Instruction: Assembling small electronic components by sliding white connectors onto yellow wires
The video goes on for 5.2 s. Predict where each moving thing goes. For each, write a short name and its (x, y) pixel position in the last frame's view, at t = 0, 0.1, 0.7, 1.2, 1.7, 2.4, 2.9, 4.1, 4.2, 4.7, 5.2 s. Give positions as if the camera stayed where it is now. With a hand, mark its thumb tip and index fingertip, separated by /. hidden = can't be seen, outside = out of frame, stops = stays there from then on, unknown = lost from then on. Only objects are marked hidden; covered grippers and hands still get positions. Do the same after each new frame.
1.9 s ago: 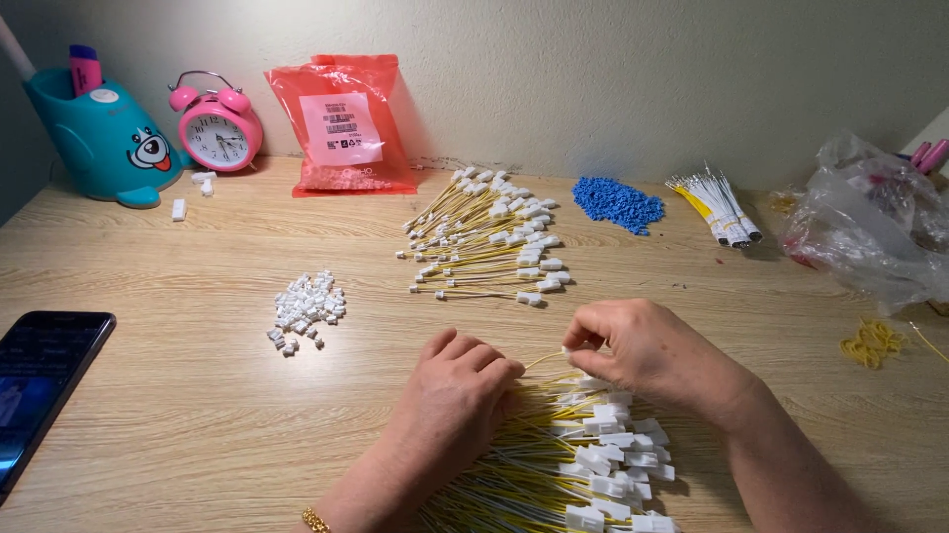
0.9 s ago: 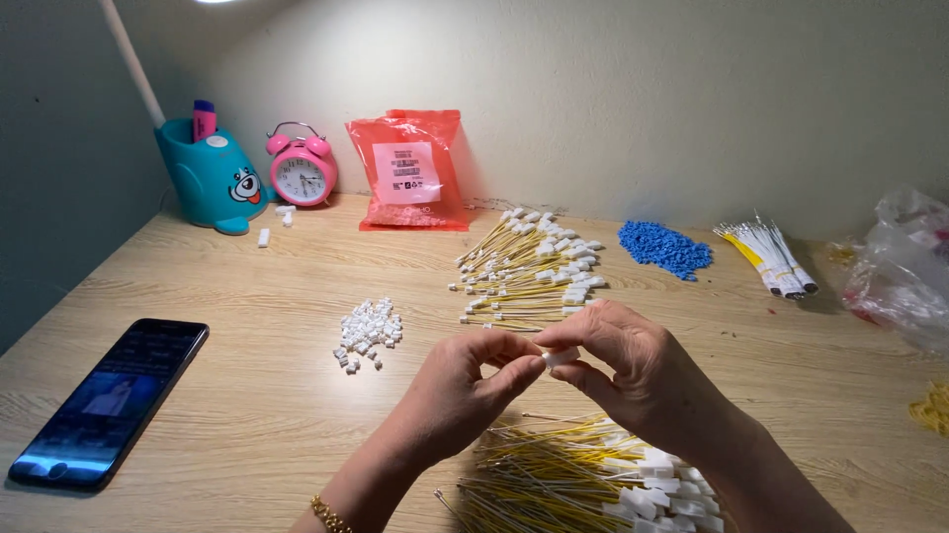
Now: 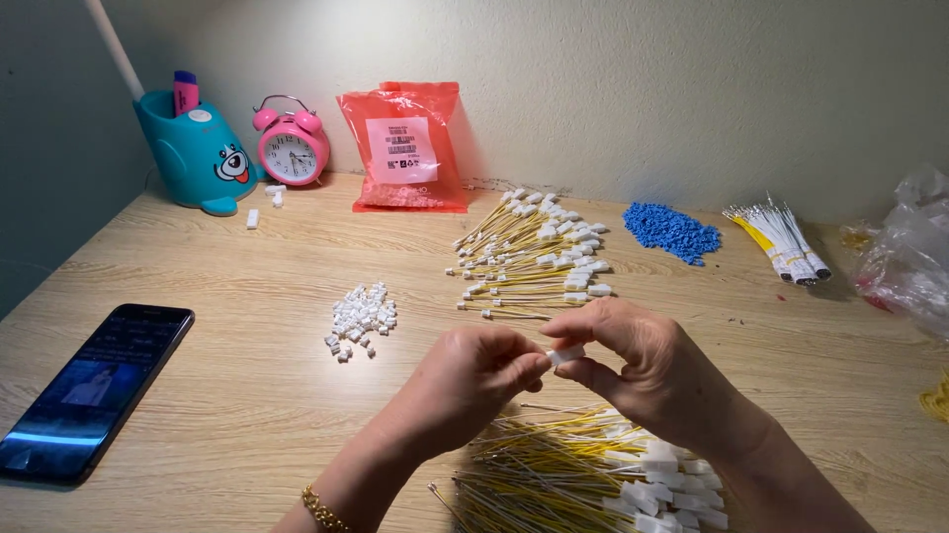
yellow and white wire pair with white plug: (544, 360) (543, 360) (516, 342) (491, 346) (493, 343) (495, 340) (496, 337) (495, 341) (495, 341) (496, 341) (498, 333)
left hand: (542, 361)/(547, 368) (540, 357)/(541, 365) (468, 353)/(469, 361) (476, 344)/(482, 350) (482, 350)/(480, 346) (485, 350)/(484, 344) (489, 348)/(486, 339) (485, 338)/(488, 345) (485, 339)/(488, 346) (486, 342)/(486, 344) (469, 331)/(464, 320)
right hand: (554, 364)/(538, 336) (552, 367)/(539, 339) (572, 352)/(566, 334) (494, 349)/(494, 357) (498, 352)/(496, 352) (500, 343)/(498, 349) (498, 336)/(500, 344) (499, 344)/(497, 351) (500, 340)/(499, 349) (503, 344)/(501, 352) (507, 338)/(499, 342)

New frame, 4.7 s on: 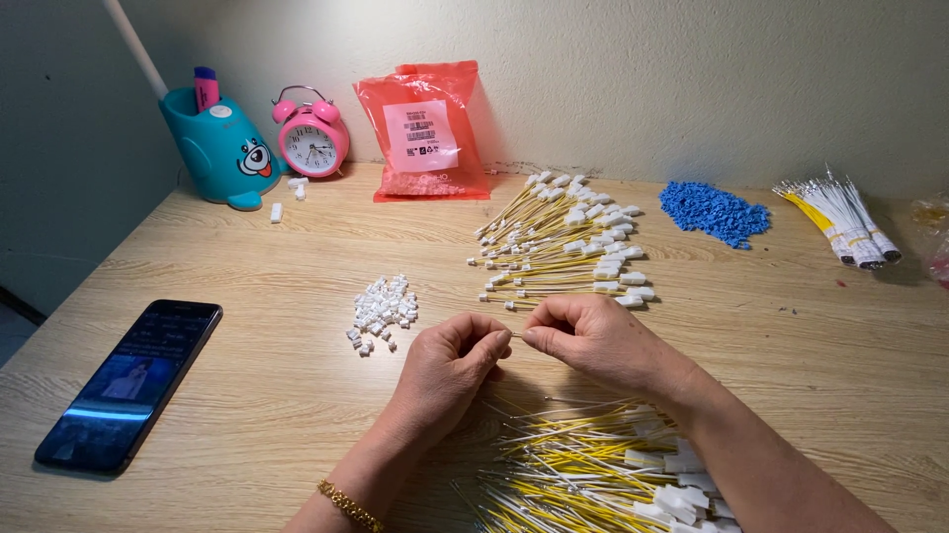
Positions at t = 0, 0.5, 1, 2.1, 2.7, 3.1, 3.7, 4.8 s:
left hand: (510, 336)/(510, 337) (492, 324)/(487, 312) (396, 347)/(394, 335) (490, 313)/(497, 322) (493, 315)/(498, 326) (499, 315)/(502, 330) (504, 312)/(508, 331) (509, 332)/(512, 317)
right hand: (528, 338)/(525, 347) (532, 332)/(524, 336) (533, 337)/(530, 343) (523, 325)/(527, 336) (526, 329)/(530, 338) (529, 328)/(533, 340) (523, 320)/(525, 330) (655, 380)/(660, 386)

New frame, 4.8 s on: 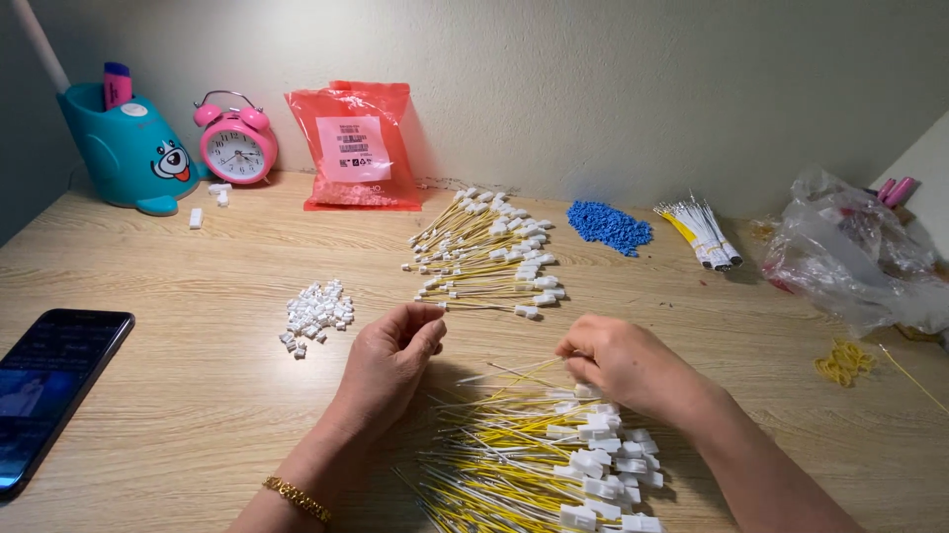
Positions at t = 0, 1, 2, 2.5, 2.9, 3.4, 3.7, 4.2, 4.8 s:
yellow and white wire pair with white plug: (526, 367) (511, 337) (464, 338) (453, 327) stops
left hand: (443, 326)/(446, 314) (505, 343)/(492, 333) (442, 346)/(441, 351) (425, 320)/(432, 324) (444, 337)/(440, 333) (436, 330)/(440, 337) stops
right hand: (568, 362)/(572, 367) (530, 345)/(527, 324) (480, 322)/(477, 327) (458, 330)/(459, 339) stops

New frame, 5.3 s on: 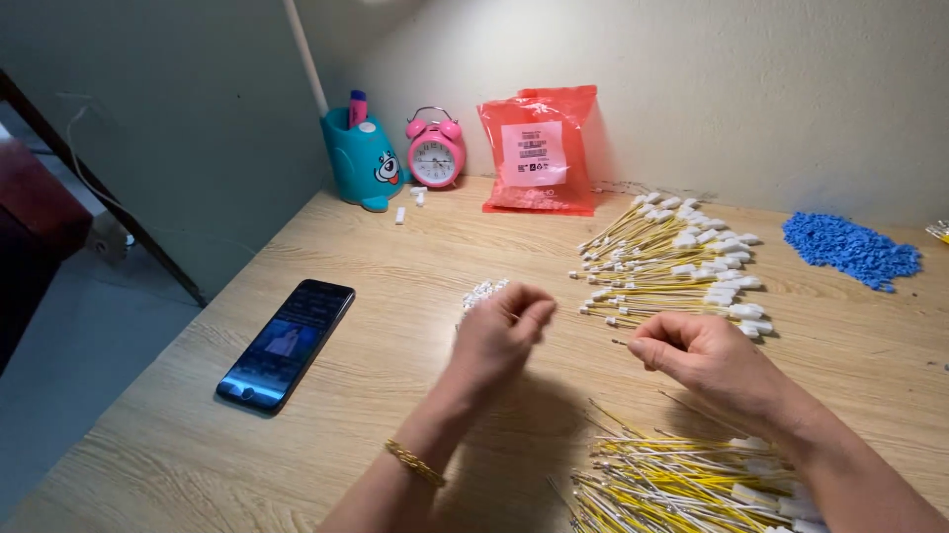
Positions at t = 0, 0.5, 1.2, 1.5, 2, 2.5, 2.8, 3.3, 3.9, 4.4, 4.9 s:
small white connector: hidden hidden hidden (604, 337) (608, 340) (611, 344) (610, 344) (614, 348) (621, 351) (620, 344) (608, 339)
left hand: (550, 308)/(552, 303) (494, 332)/(489, 329) (601, 329)/(609, 323) (602, 332)/(613, 329) (602, 334)/(609, 341) (609, 336)/(615, 346) (608, 344)/(616, 341) (611, 347)/(616, 342) (619, 349)/(617, 360) (616, 345)/(616, 355) (606, 337)/(610, 341)
right hand: (638, 348)/(630, 354) (637, 352)/(631, 356) (633, 347)/(642, 362) (630, 347)/(633, 362) (627, 347)/(636, 361) (631, 349)/(640, 364) (633, 348)/(642, 364) (634, 351)/(645, 369) (632, 351)/(643, 367) (634, 342)/(642, 357) (634, 343)/(641, 357)

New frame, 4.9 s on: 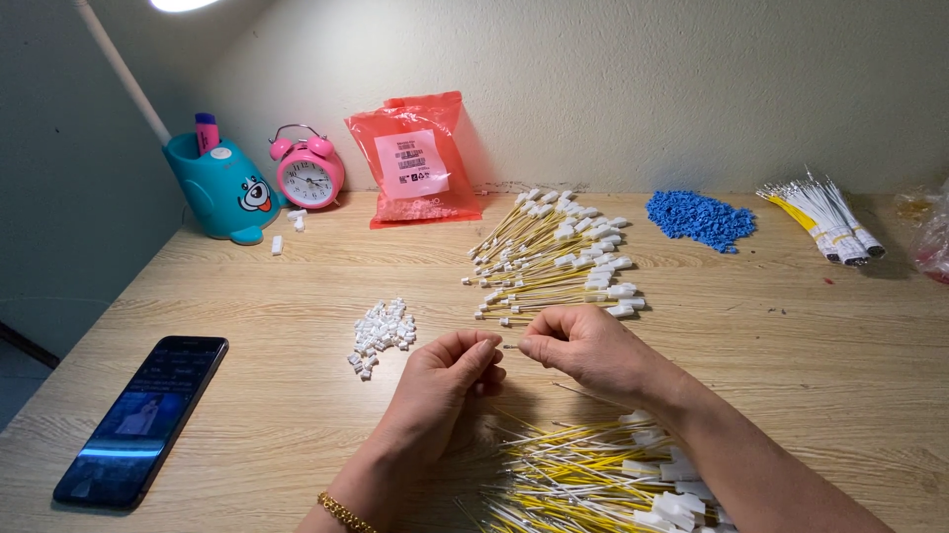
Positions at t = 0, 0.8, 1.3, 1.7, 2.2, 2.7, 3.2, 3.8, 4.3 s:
yellow and white wire pair with white plug: (517, 346) (514, 352) (513, 350) (515, 350) (515, 351) (517, 355) (513, 356) (524, 322) hidden
small white connector: (497, 345) (501, 351) (499, 350) (500, 350) (500, 350) (507, 354) (506, 354) (509, 322) hidden
left hand: (495, 343)/(499, 346) (494, 346)/(503, 345) (493, 347)/(504, 342) (494, 348)/(502, 341) (492, 352)/(492, 336) (497, 358)/(496, 338) (499, 358)/(496, 340) (491, 341)/(490, 323) (522, 370)/(524, 352)
right hand: (521, 345)/(529, 356) (515, 348)/(525, 361) (518, 347)/(525, 361) (518, 346)/(527, 362) (520, 348)/(531, 364) (518, 351)/(532, 368) (515, 353)/(527, 369) (530, 325)/(529, 332) (634, 406)/(648, 412)

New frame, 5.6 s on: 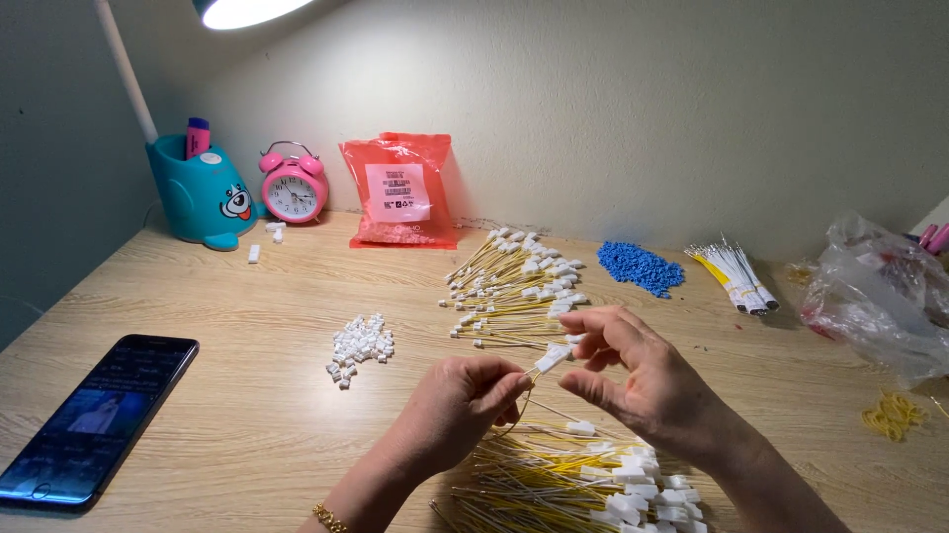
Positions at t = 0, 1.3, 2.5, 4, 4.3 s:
yellow and white wire pair with white plug: (534, 375) (524, 349) (488, 363) stops
left hand: (526, 379)/(521, 408) (478, 362)/(477, 379) (478, 365)/(476, 355) (476, 368)/(476, 376) (477, 371)/(480, 376)
right hand: (567, 382)/(561, 324) (595, 325)/(591, 334) (496, 361)/(499, 372) (491, 366)/(495, 374) (494, 369)/(503, 380)

